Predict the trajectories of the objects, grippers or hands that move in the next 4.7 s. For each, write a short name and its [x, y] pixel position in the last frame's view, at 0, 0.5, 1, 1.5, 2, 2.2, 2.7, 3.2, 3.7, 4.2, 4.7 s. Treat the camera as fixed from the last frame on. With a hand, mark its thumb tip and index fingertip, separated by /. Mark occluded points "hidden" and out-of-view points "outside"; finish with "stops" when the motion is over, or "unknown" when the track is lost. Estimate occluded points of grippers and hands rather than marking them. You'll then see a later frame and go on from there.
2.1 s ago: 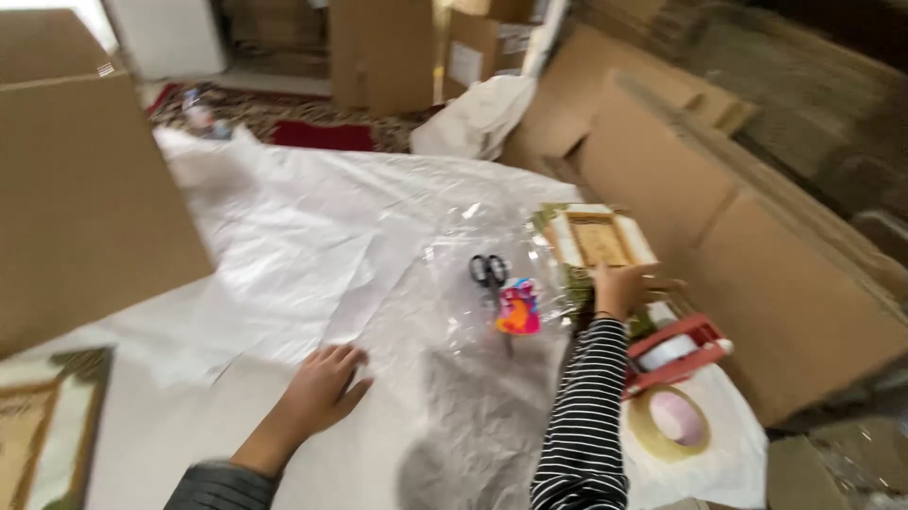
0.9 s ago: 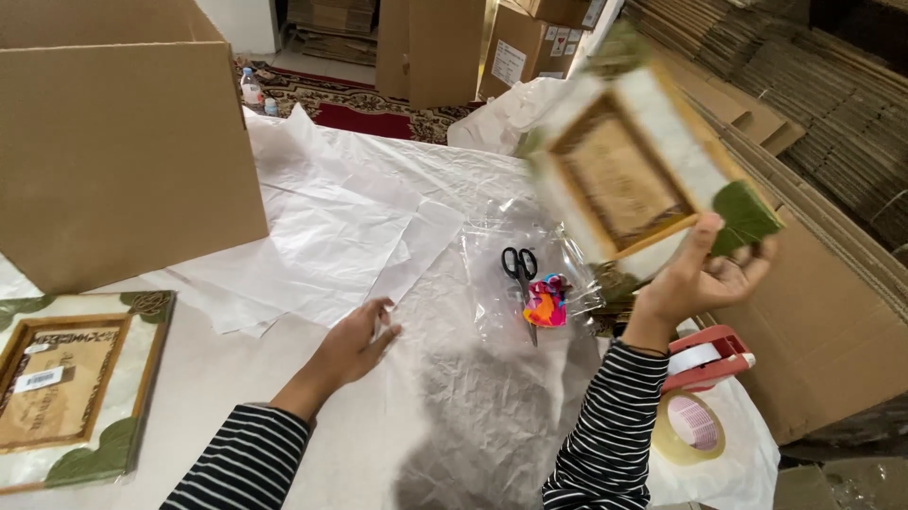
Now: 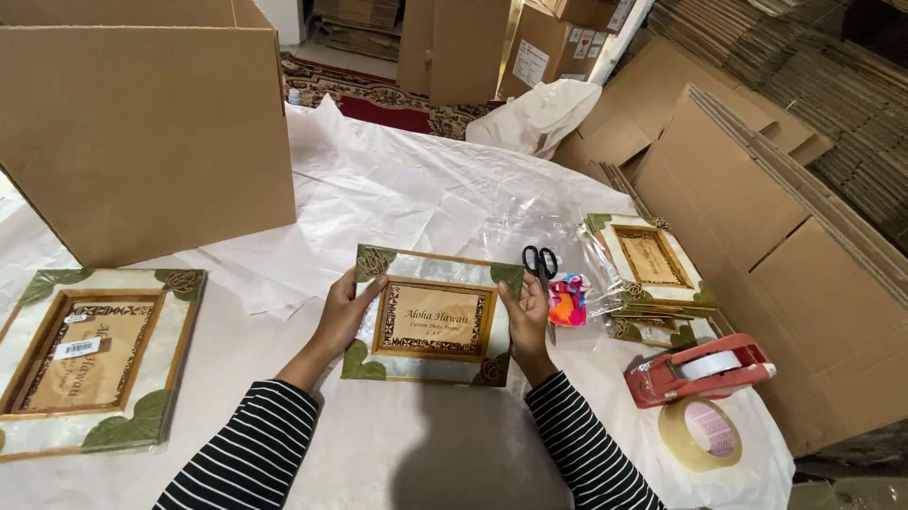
multicolored cloth: [567, 302] [567, 302] [554, 295] [562, 298] [577, 291] [588, 281] [497, 228] [361, 252] [410, 232] [379, 270] [457, 275]
left hand: [391, 278]/[383, 263] [390, 279]/[382, 265] [382, 275]/[375, 267] [394, 278]/[389, 272] [385, 278]/[380, 267] [371, 269]/[382, 265] [357, 265]/[378, 262] [377, 275]/[379, 275] [377, 269]/[381, 283] [368, 266]/[372, 290] [368, 267]/[365, 295]
right hand: [500, 285]/[512, 268] [527, 276]/[525, 265] [544, 295]/[544, 287] [573, 292]/[580, 283] [579, 289]/[579, 276] [596, 285]/[594, 274] [509, 239]/[508, 219] [369, 274]/[353, 250] [415, 234]/[404, 231] [386, 270]/[367, 244] [474, 275]/[450, 249]

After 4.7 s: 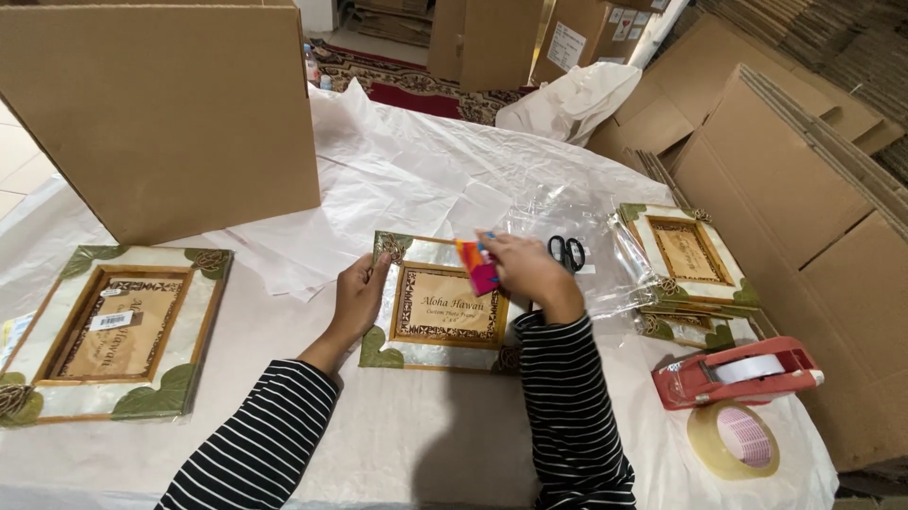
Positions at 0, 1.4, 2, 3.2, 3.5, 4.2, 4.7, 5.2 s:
multicolored cloth: [478, 264] [528, 250] [515, 250] [505, 228] [448, 241] [421, 359] [437, 306] [428, 318]
right hand: [497, 264]/[472, 237] [527, 207]/[527, 249] [508, 216]/[519, 258] [504, 216]/[499, 234] [447, 230]/[445, 236] [388, 351]/[383, 335] [434, 299]/[431, 294] [435, 302]/[433, 300]

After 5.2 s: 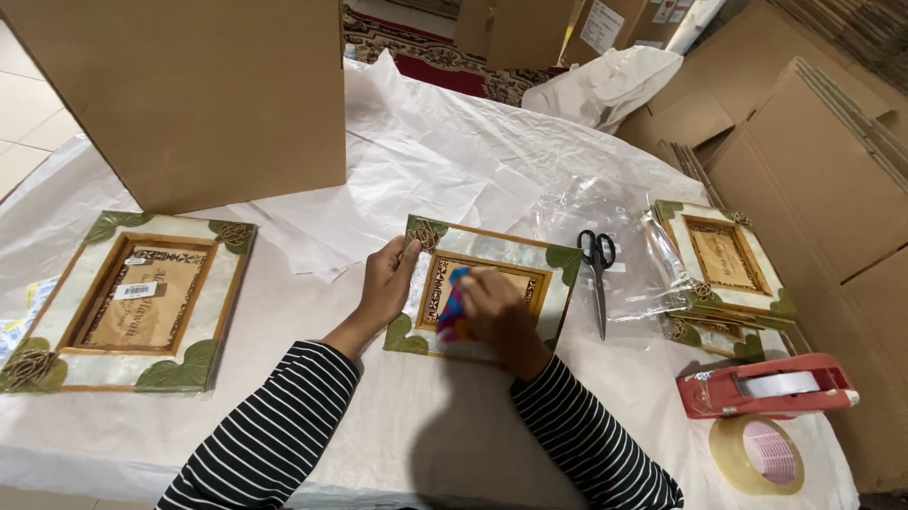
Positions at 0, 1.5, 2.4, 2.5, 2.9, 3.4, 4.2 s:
multicolored cloth: [454, 306] [464, 283] [460, 318] [483, 299] [469, 316] [512, 284] [478, 316]
left hand: [416, 241]/[412, 271] [450, 257]/[427, 267] [457, 271]/[426, 263] [463, 271]/[428, 264] [459, 263]/[423, 264] [443, 254]/[420, 264] [440, 247]/[422, 269]
right hand: [462, 291]/[461, 288] [460, 297]/[454, 288] [461, 329]/[466, 329] [484, 302]/[488, 312] [472, 321]/[475, 324] [522, 293]/[523, 304] [484, 320]/[488, 332]

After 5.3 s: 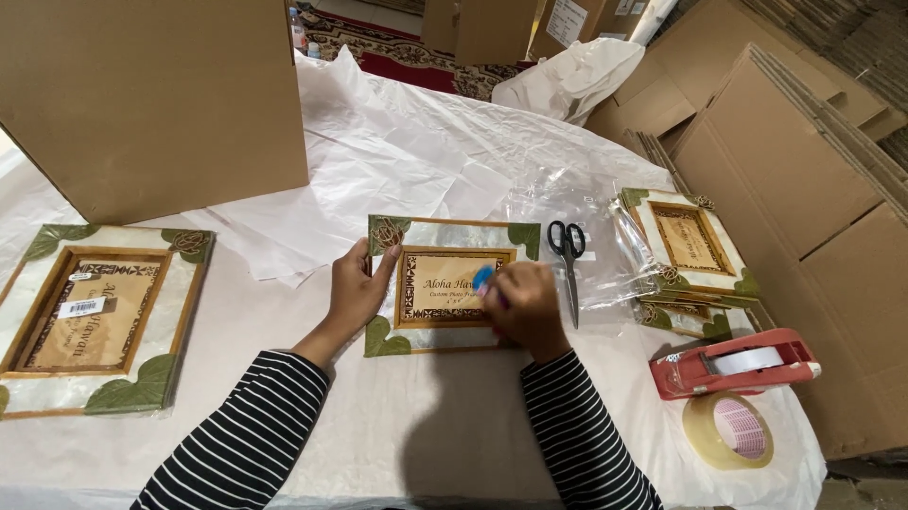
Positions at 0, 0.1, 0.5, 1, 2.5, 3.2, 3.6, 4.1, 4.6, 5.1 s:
multicolored cloth: [487, 282] [495, 272] [475, 311] [489, 269] [456, 284] [414, 316] [438, 298] [448, 285] [410, 313] [422, 278]
left hand: [403, 244]/[385, 271] [404, 244]/[385, 271] [405, 243]/[387, 270] [405, 242]/[387, 270] [398, 246]/[388, 246] [398, 246]/[385, 265] stops
right hand: [497, 289]/[497, 291] [505, 276]/[499, 274] [482, 315]/[486, 315] [504, 273]/[492, 273] [466, 291]/[462, 288] [416, 338]/[418, 324] [440, 315]/[439, 300] [455, 295]/[451, 286] [422, 330]/[411, 318] [402, 327]/[416, 273]

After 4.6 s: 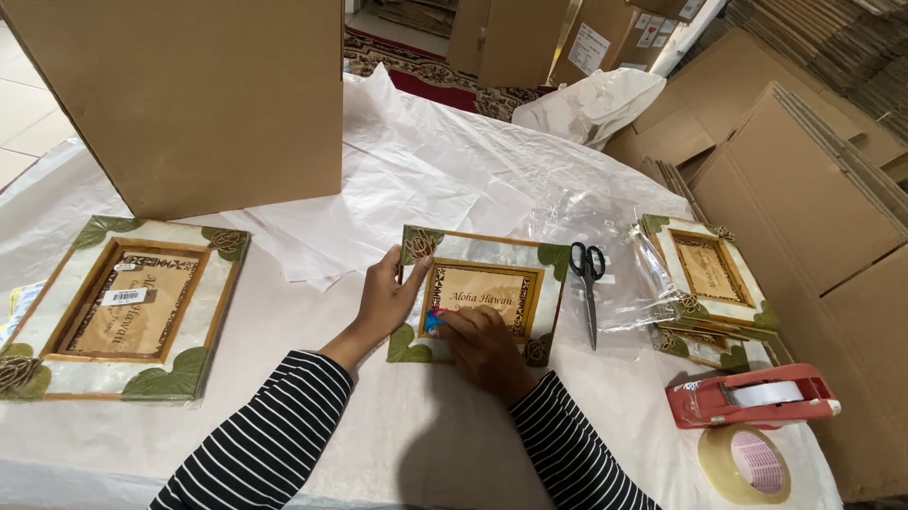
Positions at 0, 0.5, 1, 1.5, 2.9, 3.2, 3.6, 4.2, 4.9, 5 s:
multicolored cloth: [434, 322] [448, 289] [429, 328] [432, 322] [432, 329] [468, 326] [502, 304] [488, 354] [563, 352] [551, 338]
right hand: [445, 340]/[435, 327] [425, 336]/[442, 284] [423, 355]/[427, 328] [432, 347]/[429, 323] [442, 339]/[439, 333] [468, 331]/[476, 336] [510, 296]/[512, 294] [489, 325]/[489, 330] [492, 331]/[501, 330] [493, 330]/[504, 327]

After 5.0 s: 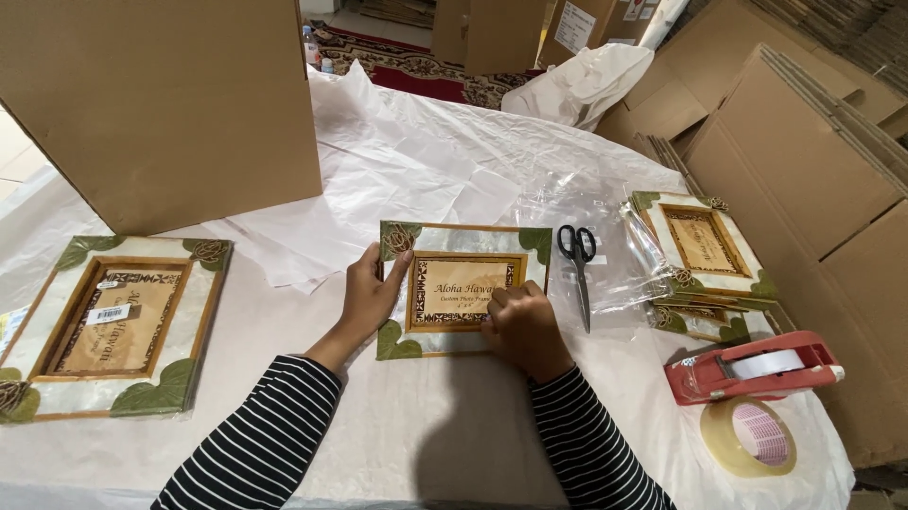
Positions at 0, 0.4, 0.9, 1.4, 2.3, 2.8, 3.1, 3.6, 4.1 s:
multicolored cloth: [542, 324] [489, 271] [454, 280] [461, 302] [506, 275] [452, 299] [461, 305] [490, 295] [467, 279]
right hand: [484, 320]/[495, 316] [493, 288]/[492, 274] [412, 349]/[421, 288] [425, 345]/[420, 330] [490, 293]/[489, 277] [417, 348]/[421, 318] [441, 334]/[441, 329] [495, 303]/[495, 297] [423, 339]/[433, 286]

